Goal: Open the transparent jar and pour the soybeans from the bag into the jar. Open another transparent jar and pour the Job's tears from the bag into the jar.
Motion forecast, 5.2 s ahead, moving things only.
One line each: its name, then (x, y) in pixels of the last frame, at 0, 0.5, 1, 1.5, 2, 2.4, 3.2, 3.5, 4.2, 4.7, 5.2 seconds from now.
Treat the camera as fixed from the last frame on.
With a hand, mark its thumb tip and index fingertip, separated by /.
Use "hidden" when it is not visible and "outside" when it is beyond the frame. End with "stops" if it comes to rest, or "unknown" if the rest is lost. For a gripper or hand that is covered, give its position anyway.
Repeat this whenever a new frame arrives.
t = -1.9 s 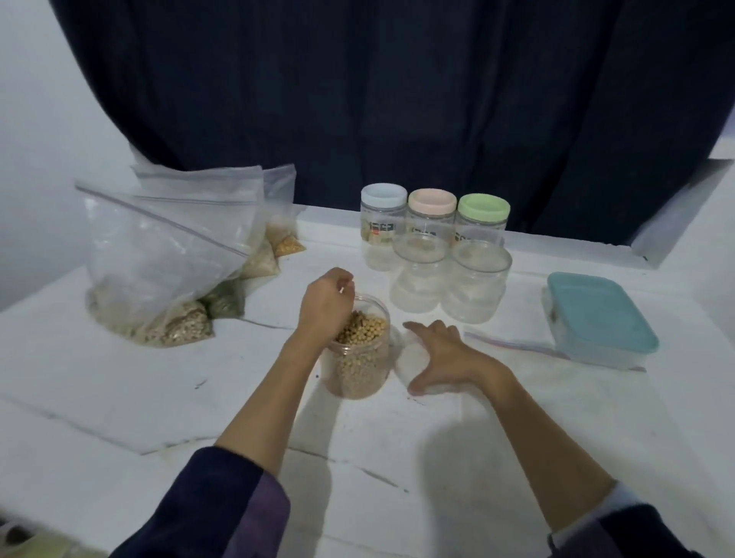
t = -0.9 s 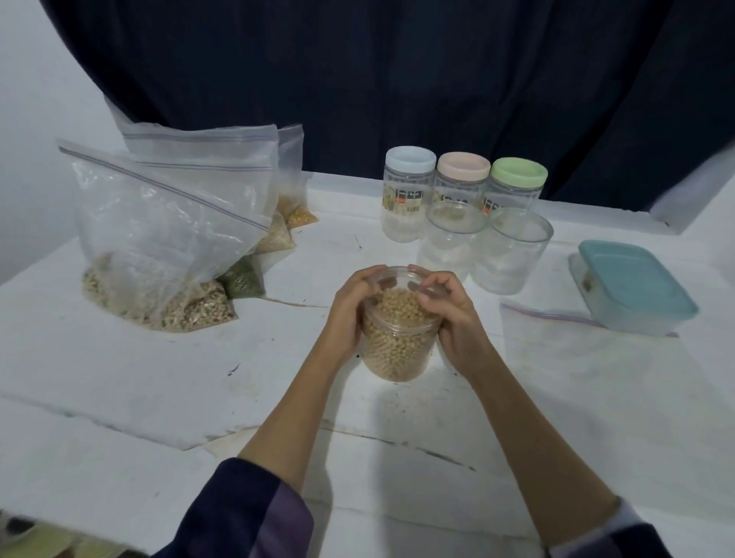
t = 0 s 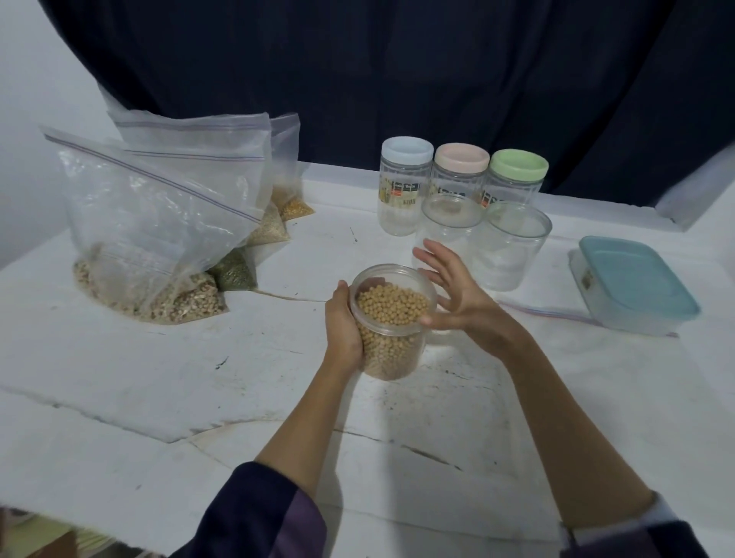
transparent jar of soybeans: (392, 328) (388, 329) (489, 315) (490, 323) stops
clear round jar lid: (392, 298) (391, 295) (500, 283) (509, 290) stops
transparent plastic jar: (448, 231) (448, 231) (448, 231) (448, 231) (419, 253) (333, 305) (311, 319) (308, 312) (306, 310) (288, 310) (288, 310)
clear round jar lid: (452, 211) (452, 211) (452, 211) (452, 211) (423, 217) (322, 271) (288, 274) (292, 235) (380, 312) (380, 325) (380, 325)
left hand: (342, 283)/(382, 288) (348, 279)/(382, 284) (452, 271)/(477, 280) (434, 263)/(454, 270) (336, 264)/(343, 258) (353, 308)/(316, 247) (319, 321)/(305, 267) (322, 327)/(304, 265) (324, 327)/(289, 264) (246, 261)/(228, 246) (156, 206)/(160, 208)
right hand: (415, 321)/(416, 248) (372, 326)/(405, 265) (518, 281)/(522, 245) (481, 242)/(466, 225) (404, 236)/(416, 205) (280, 256)/(323, 245) (242, 278)/(276, 242) (270, 242)/(285, 200) (386, 311)/(417, 292) (387, 247)/(377, 248) (194, 177)/(199, 181)

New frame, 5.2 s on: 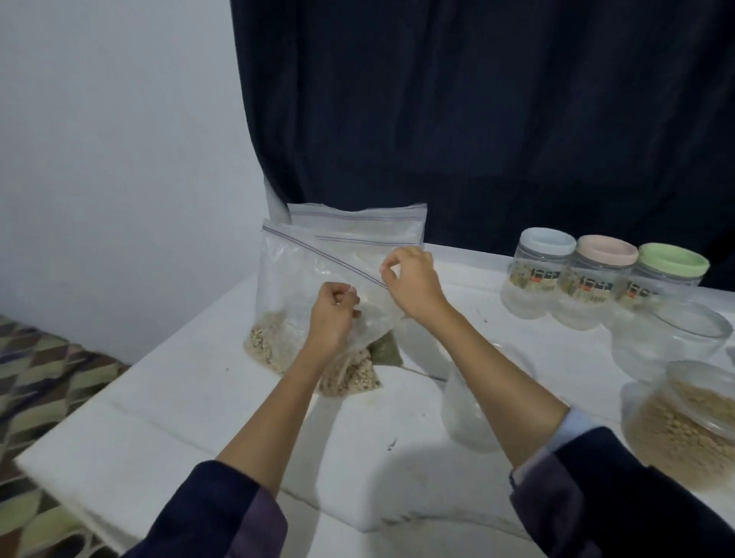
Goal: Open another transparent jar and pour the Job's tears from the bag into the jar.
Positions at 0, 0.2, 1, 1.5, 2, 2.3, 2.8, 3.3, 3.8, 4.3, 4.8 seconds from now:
zip bag of Job's tears: (316, 316) (318, 316) (319, 312) (344, 388) (351, 393) (351, 391) (352, 391) (343, 393) (344, 380) (347, 373) (344, 379)
left hand: (350, 287)/(351, 289) (334, 276)/(336, 286) (302, 220)/(294, 231) (361, 272)/(355, 296) (355, 305)/(347, 315) (351, 304)/(351, 315) (359, 281)/(345, 312) (345, 323)/(343, 330) (292, 300)/(284, 301) (278, 287)/(263, 283) (362, 264)/(378, 261)
right hand: (385, 264)/(384, 267) (351, 260)/(357, 244) (301, 233)/(309, 239) (335, 302)/(358, 310) (354, 310)/(359, 322) (368, 316)/(366, 325) (357, 313)/(367, 317) (360, 330)/(362, 328) (404, 309)/(419, 307) (426, 297)/(450, 294) (309, 345)/(328, 326)

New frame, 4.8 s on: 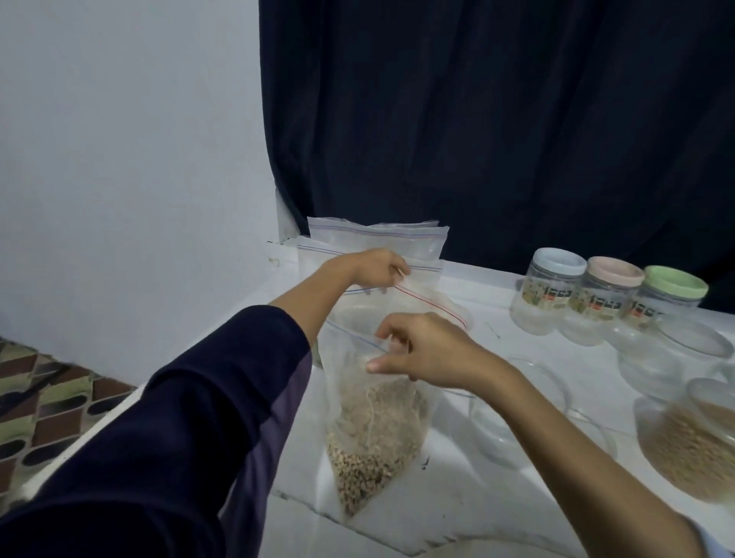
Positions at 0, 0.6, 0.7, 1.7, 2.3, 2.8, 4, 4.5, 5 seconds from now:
zip bag of Job's tears: (379, 397) (394, 337) (389, 322) (360, 356) (367, 292) (365, 266) (459, 235) (462, 259) (480, 275)
left hand: (393, 281)/(407, 278) (307, 219)/(327, 221) (287, 214)/(306, 214) (302, 269)/(301, 275) (254, 288)/(277, 298) (247, 244)/(297, 254) (363, 165)/(363, 163) (365, 161)/(380, 162) (392, 143)/(395, 184)
right hand: (362, 365)/(375, 345) (458, 235)/(462, 252) (489, 232)/(490, 250) (313, 298)/(324, 297) (346, 192)/(351, 204) (352, 147)/(356, 165) (547, 139)/(534, 153) (555, 173)/(546, 189) (587, 201)/(575, 214)

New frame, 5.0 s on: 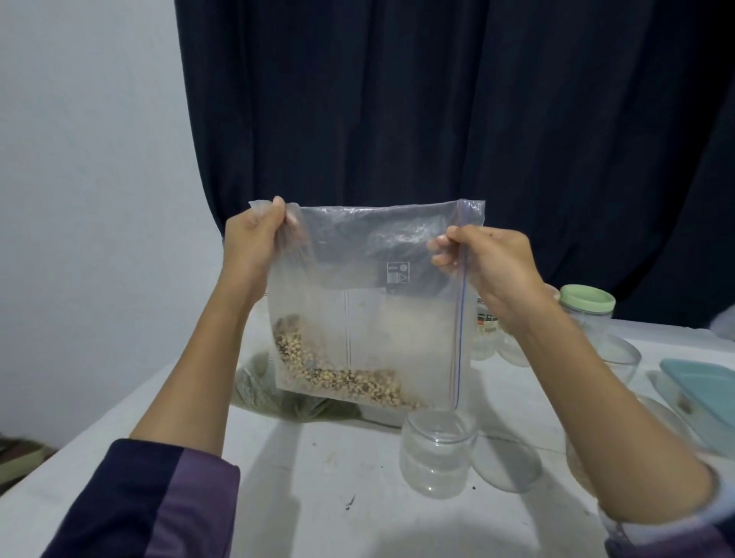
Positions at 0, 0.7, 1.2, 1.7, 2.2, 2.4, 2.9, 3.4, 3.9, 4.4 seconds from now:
zip bag of Job's tears: (370, 306) (380, 312) (381, 304) (383, 301) (377, 301) (378, 301) (365, 297) (354, 295) (351, 290) (346, 293)
left hand: (279, 195)/(290, 230) (289, 186)/(289, 232) (288, 172)/(292, 216) (296, 166)/(300, 211) (289, 166)/(293, 211) (291, 165)/(292, 211) (278, 158)/(278, 202) (265, 158)/(265, 200) (245, 158)/(248, 202) (237, 162)/(240, 204)
right hand: (450, 233)/(439, 245) (458, 233)/(447, 250) (465, 229)/(451, 235) (464, 230)/(454, 236) (454, 228)/(444, 236) (451, 227)/(443, 235) (444, 220)/(435, 228) (433, 216)/(423, 225) (436, 213)/(428, 224) (430, 214)/(420, 226)

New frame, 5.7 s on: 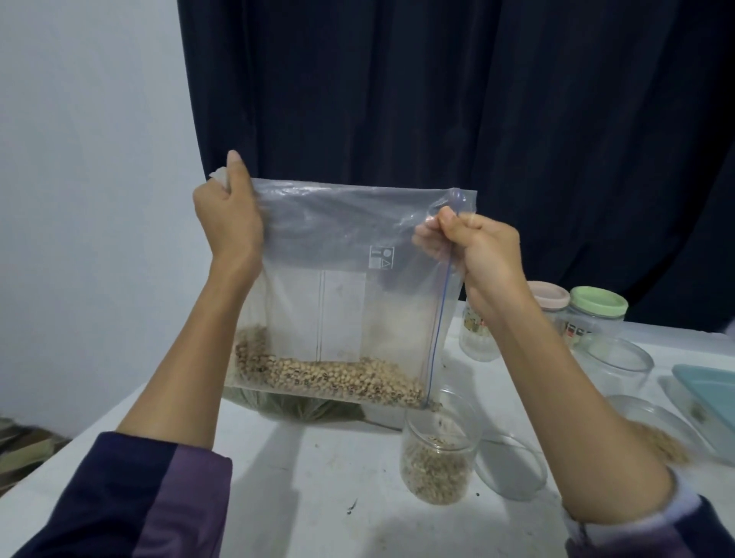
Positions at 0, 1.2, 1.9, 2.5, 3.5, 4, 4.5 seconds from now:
zip bag of Job's tears: (347, 295) (345, 297) (345, 291) (346, 295) (349, 302) (352, 307) (351, 311)
left hand: (230, 155)/(231, 198) (234, 153)/(237, 198) (228, 149)/(229, 195) (234, 148)/(238, 196) (244, 158)/(246, 204) (267, 161)/(258, 207) (269, 162)/(260, 208)
right hand: (438, 213)/(428, 224) (434, 209)/(421, 221) (436, 211)/(426, 220) (434, 213)/(424, 223) (430, 221)/(416, 230) (425, 224)/(413, 234) (420, 228)/(407, 238)

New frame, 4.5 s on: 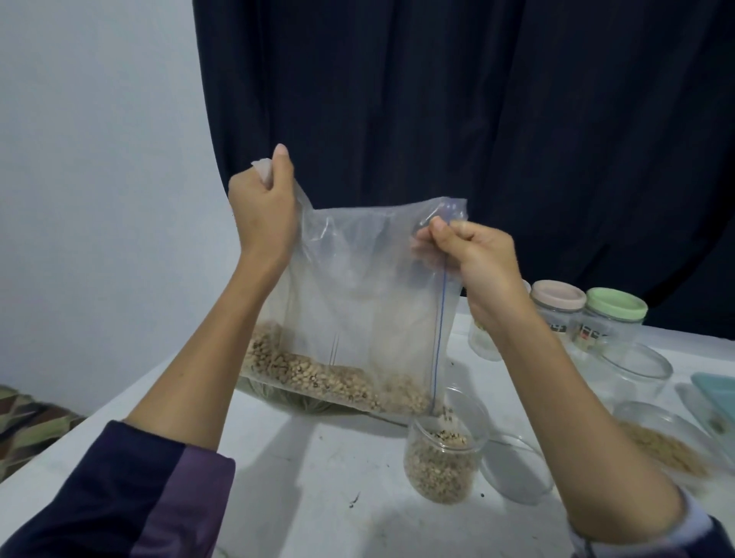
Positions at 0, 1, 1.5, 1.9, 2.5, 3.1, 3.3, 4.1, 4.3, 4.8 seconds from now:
zip bag of Job's tears: (359, 305) (346, 291) (347, 300) (349, 299) (351, 297) (349, 289) (347, 289) (348, 297) (349, 293) (346, 291)
left hand: (281, 149)/(270, 196) (237, 151)/(228, 192) (248, 141)/(249, 191) (256, 141)/(255, 190) (255, 137)/(256, 189) (237, 142)/(235, 190) (236, 145)/(234, 191) (244, 152)/(241, 200) (238, 150)/(235, 196) (237, 147)/(234, 196)
right hand: (433, 222)/(420, 232) (445, 212)/(432, 222) (433, 211)/(420, 224) (425, 208)/(414, 223) (431, 210)/(418, 224) (448, 207)/(434, 221) (443, 205)/(430, 219) (436, 213)/(422, 227) (441, 208)/(427, 223) (444, 205)/(430, 217)

